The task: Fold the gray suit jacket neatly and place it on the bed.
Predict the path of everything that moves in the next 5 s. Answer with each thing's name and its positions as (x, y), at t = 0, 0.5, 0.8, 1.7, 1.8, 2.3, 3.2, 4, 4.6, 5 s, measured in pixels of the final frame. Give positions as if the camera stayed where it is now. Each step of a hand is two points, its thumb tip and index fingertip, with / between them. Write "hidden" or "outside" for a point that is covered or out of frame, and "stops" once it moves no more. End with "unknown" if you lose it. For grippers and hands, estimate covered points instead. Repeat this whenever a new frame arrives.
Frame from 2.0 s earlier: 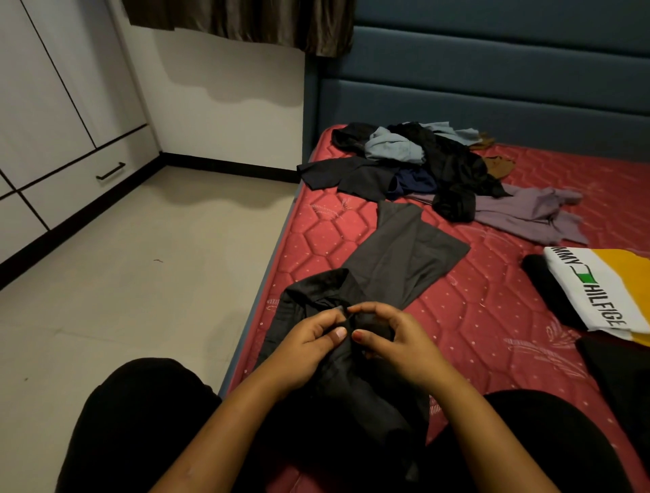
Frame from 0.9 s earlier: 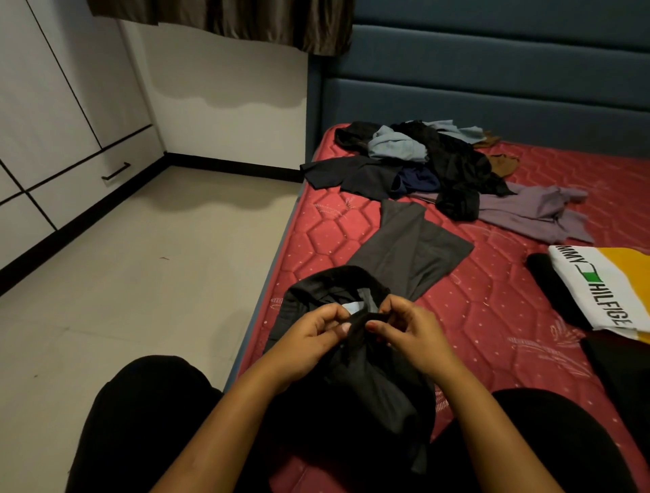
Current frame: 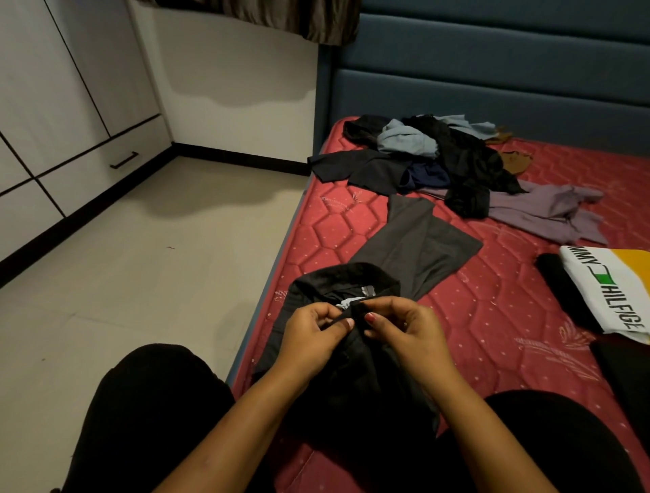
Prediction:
dark gray trousers: (355, 371) (348, 366) (345, 367) (357, 376) (358, 377) (363, 379) (380, 328) (384, 308) (401, 220) outside
left hand: (350, 320)/(347, 325) (347, 316)/(350, 322) (343, 320)/(347, 321) (353, 325)/(349, 331) (356, 326)/(351, 335) (362, 329)/(354, 338) (351, 254)/(352, 205) (274, 251)/(281, 244) (330, 127)/(341, 123) outside
right hand: (366, 317)/(359, 307) (356, 320)/(354, 316) (349, 328)/(347, 323) (352, 331)/(366, 315) (354, 335)/(367, 327) (364, 329)/(383, 337) (411, 270)/(369, 216) (451, 294)/(435, 284) (509, 141)/(493, 128) outside

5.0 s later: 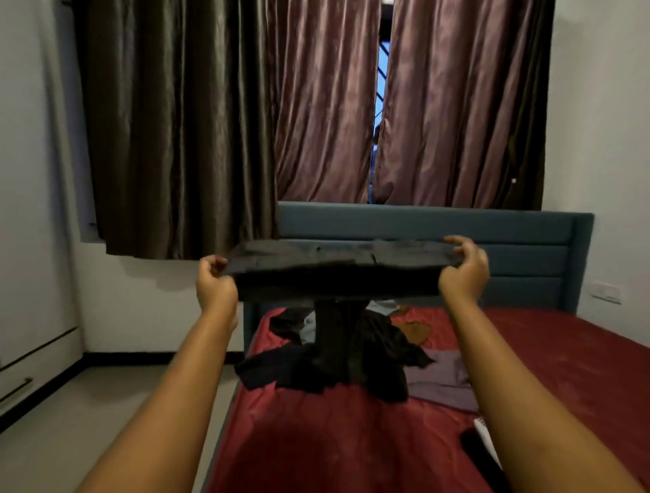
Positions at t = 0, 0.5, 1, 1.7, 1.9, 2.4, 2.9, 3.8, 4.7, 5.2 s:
dark gray trousers: (340, 285) (328, 491) (326, 487) (335, 484) (335, 482) (334, 487) (329, 480) (316, 468) (324, 471) outside
left hand: (225, 281)/(227, 261) outside outside outside outside outside outside outside/(301, 472) outside/(290, 483) outside
right hand: (461, 277)/(448, 246) outside outside outside outside outside outside/(370, 484) outside/(310, 470) outside outside

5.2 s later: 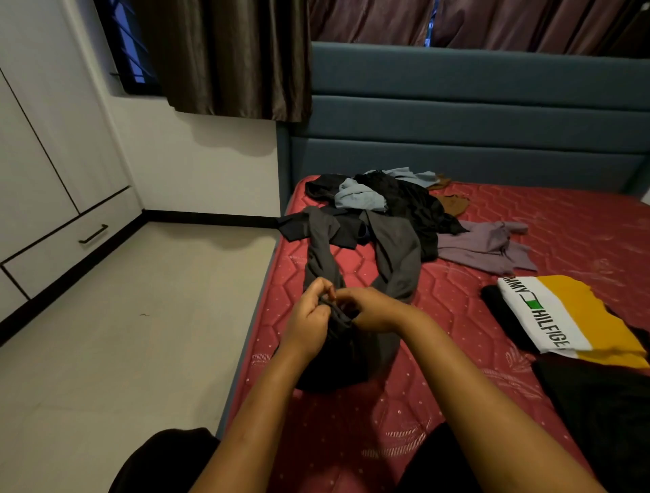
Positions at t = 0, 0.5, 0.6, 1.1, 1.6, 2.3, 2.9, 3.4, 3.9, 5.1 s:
dark gray trousers: (350, 330) (311, 373) (309, 373) (405, 138) (395, 354) (391, 356) (393, 352) (404, 356) (412, 351) (453, 349)
left hand: (325, 312)/(331, 300) (269, 225)/(280, 211) (259, 208)/(271, 197) (216, 163)/(232, 143) (211, 392)/(228, 386) (332, 375)/(342, 348) (378, 374)/(387, 354) (378, 382)/(381, 362) (438, 361)/(443, 356) (527, 346)/(529, 340)

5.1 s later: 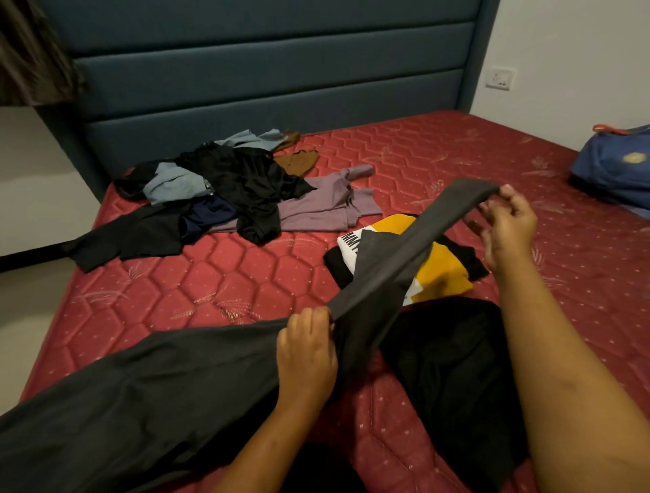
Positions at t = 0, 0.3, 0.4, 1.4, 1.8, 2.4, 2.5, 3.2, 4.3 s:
dark gray trousers: (254, 371) (265, 378) (265, 379) (301, 363) (258, 369) (201, 390) (178, 398) (171, 398) (212, 386)
left hand: (332, 334)/(333, 325) (366, 417)/(365, 398) (361, 405)/(362, 388) (299, 307)/(297, 301) (243, 356)/(234, 327) (123, 474)/(118, 443) (70, 461)/(77, 447) outside (274, 346)/(262, 341)
right hand: (494, 206)/(492, 196) (534, 302)/(511, 297) (509, 309)/(507, 305) (502, 258)/(506, 253) (464, 228)/(464, 223) (38, 356)/(41, 336) outside (206, 417)/(180, 392) (270, 407)/(276, 368)

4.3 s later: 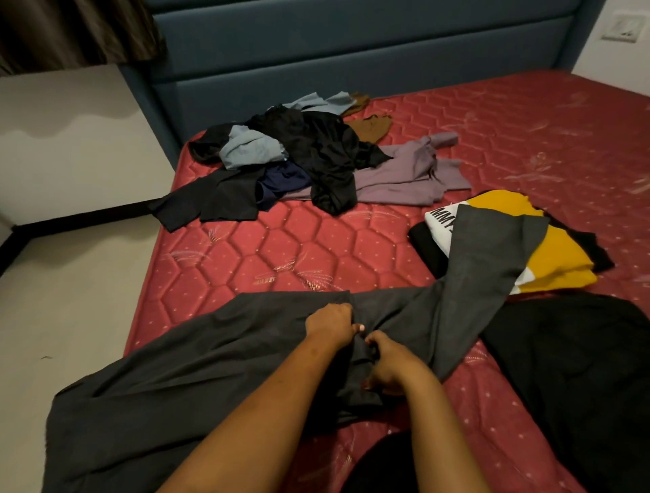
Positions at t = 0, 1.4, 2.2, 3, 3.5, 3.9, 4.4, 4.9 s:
dark gray trousers: (300, 356) (315, 357) (321, 358) (285, 364) (243, 377) (244, 378) (249, 387) (258, 378)
left hand: (360, 323)/(345, 316) (353, 298)/(339, 295) (346, 270)/(339, 275) (106, 467)/(92, 443) (110, 408)/(110, 402) (90, 414)/(95, 398) (85, 480)/outside outside/(127, 489)
right hand: (362, 386)/(364, 346) (373, 362)/(366, 333) (374, 389)/(383, 384) (250, 426)/(236, 396) (168, 443)/(171, 389) (192, 404)/(182, 393) (194, 415)/(174, 371) (196, 410)/(185, 397)

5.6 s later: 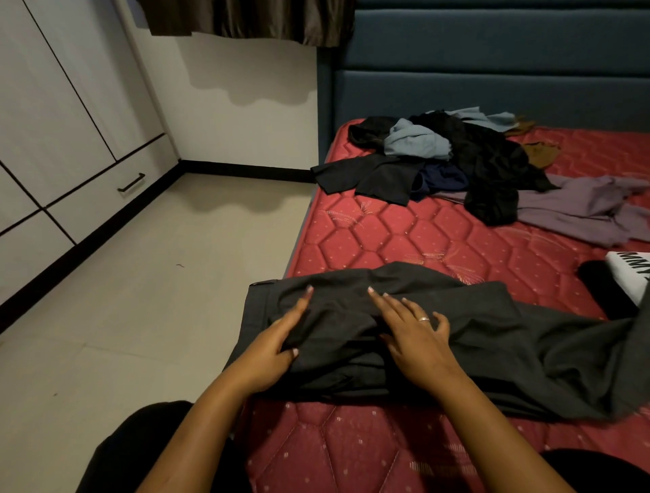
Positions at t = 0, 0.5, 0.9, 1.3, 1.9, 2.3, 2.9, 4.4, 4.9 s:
dark gray trousers: (447, 335) (450, 335) (441, 330) (443, 333) (439, 339) (445, 342) (456, 342) (498, 342) (548, 341)
left hand: (296, 352)/(311, 288) (276, 343)/(285, 281) (259, 341)/(265, 291) (354, 356)/(348, 314) (337, 322)/(312, 290) (461, 399)/(448, 359) (588, 384)/(580, 370) outside outside
right hand: (382, 331)/(374, 286) (383, 383)/(395, 306) (395, 339)/(406, 312) (370, 338)/(374, 307) (478, 308)/(491, 287) (601, 353)/(609, 326) (632, 359)/outside outside outside

